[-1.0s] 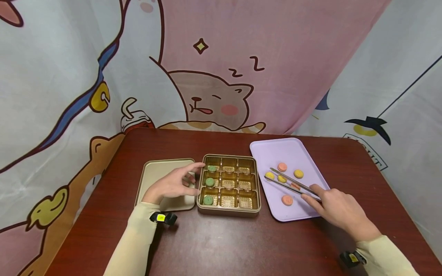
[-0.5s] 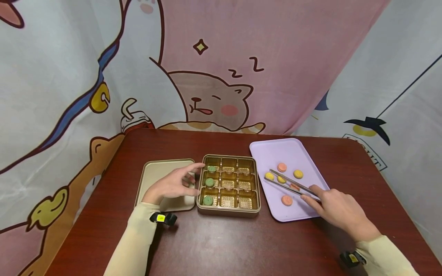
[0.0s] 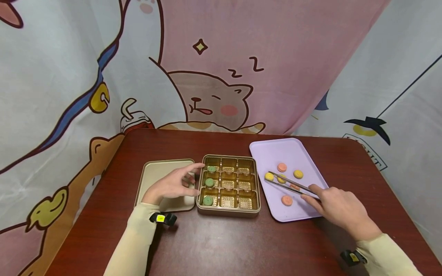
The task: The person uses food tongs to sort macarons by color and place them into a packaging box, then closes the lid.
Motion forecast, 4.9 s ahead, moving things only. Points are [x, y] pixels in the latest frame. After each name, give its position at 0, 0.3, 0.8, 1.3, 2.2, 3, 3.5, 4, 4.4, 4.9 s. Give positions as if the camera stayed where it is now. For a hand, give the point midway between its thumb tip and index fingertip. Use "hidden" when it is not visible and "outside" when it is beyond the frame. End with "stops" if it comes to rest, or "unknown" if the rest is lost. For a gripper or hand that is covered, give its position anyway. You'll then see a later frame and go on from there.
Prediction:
metal food tongs: [296, 186] [296, 187] [295, 187] [296, 188] [296, 178] [285, 182] [272, 192] [263, 201] stops
yellow macaron: [269, 176] [269, 176] [269, 177] [268, 176] [267, 164] [257, 169] [243, 181] [233, 193] [231, 196] [229, 201]
right hand: [313, 198] [313, 199] [313, 201] [313, 201] [315, 194] [303, 196] [293, 203] [285, 211] stops

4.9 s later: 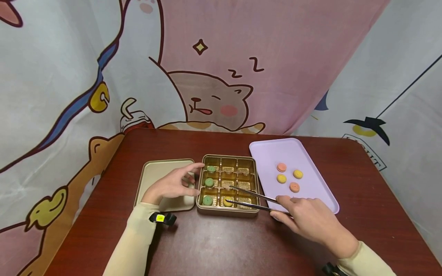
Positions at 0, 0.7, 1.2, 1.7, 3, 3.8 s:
metal food tongs: [261, 202] [270, 198] [284, 192] [299, 186] [307, 190] [307, 191]
right hand: [282, 211] [289, 208] [300, 200] [319, 202] [324, 203] [324, 204]

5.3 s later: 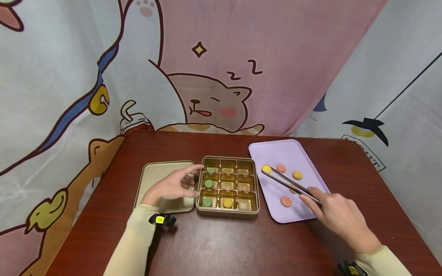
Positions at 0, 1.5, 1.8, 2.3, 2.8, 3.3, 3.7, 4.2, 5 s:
metal food tongs: [295, 186] [256, 189] [257, 189] [260, 187] [272, 183] [289, 181] [299, 181] [309, 183] [319, 189]
yellow macaron: [267, 169] [229, 182] [228, 187] stops
right hand: [310, 200] [277, 201] [277, 200] [280, 200] [290, 196] [303, 192] [315, 194] [325, 195] [338, 202]

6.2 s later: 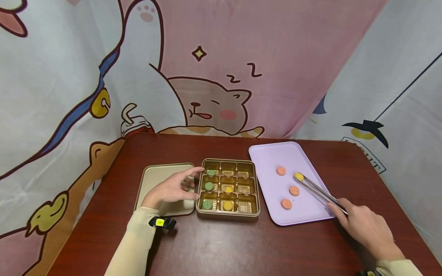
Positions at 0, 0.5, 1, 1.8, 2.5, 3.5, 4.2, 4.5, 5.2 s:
metal food tongs: [321, 193] [319, 191] [316, 187] [298, 183] [266, 179] [253, 175] [269, 173] [284, 173] [305, 177]
yellow macaron: [299, 176] [297, 173] [292, 168] [273, 165] [243, 165] [227, 174] stops
right hand: [339, 205] [337, 204] [334, 201] [316, 198] [287, 193] [274, 188] [287, 184] [302, 187] [321, 190]

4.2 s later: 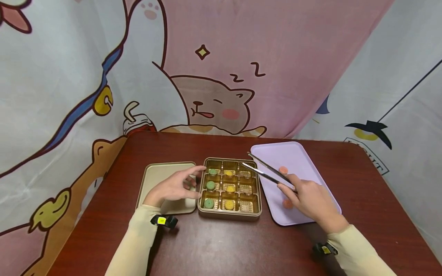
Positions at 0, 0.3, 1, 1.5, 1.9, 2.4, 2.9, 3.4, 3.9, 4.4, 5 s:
metal food tongs: [271, 173] [286, 173] [307, 178] [307, 182] [306, 185] [306, 185] [306, 185] [305, 185] [305, 183] [302, 182] [294, 183]
pink macaron: [283, 170] [283, 170] [283, 170] [283, 170] [283, 170] [283, 170] [283, 169] [283, 170] [283, 166] [278, 164] [269, 166]
right hand: [289, 184] [304, 187] [324, 190] [323, 195] [322, 196] [322, 197] [322, 198] [321, 198] [320, 197] [318, 196] [310, 197]

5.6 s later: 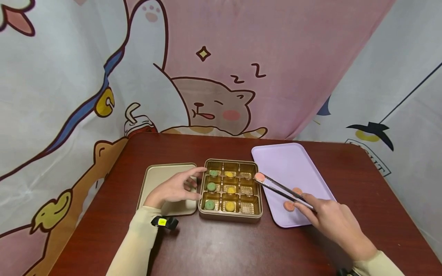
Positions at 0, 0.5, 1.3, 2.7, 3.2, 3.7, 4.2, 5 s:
metal food tongs: [288, 194] [283, 204] [281, 211] [300, 204] [313, 202] [320, 203] [323, 206] [324, 208]
pink macaron: [260, 177] [253, 189] [249, 208] stops
right hand: [303, 202] [303, 217] [301, 220] [317, 214] [331, 216] [338, 216] [342, 219] [343, 221]

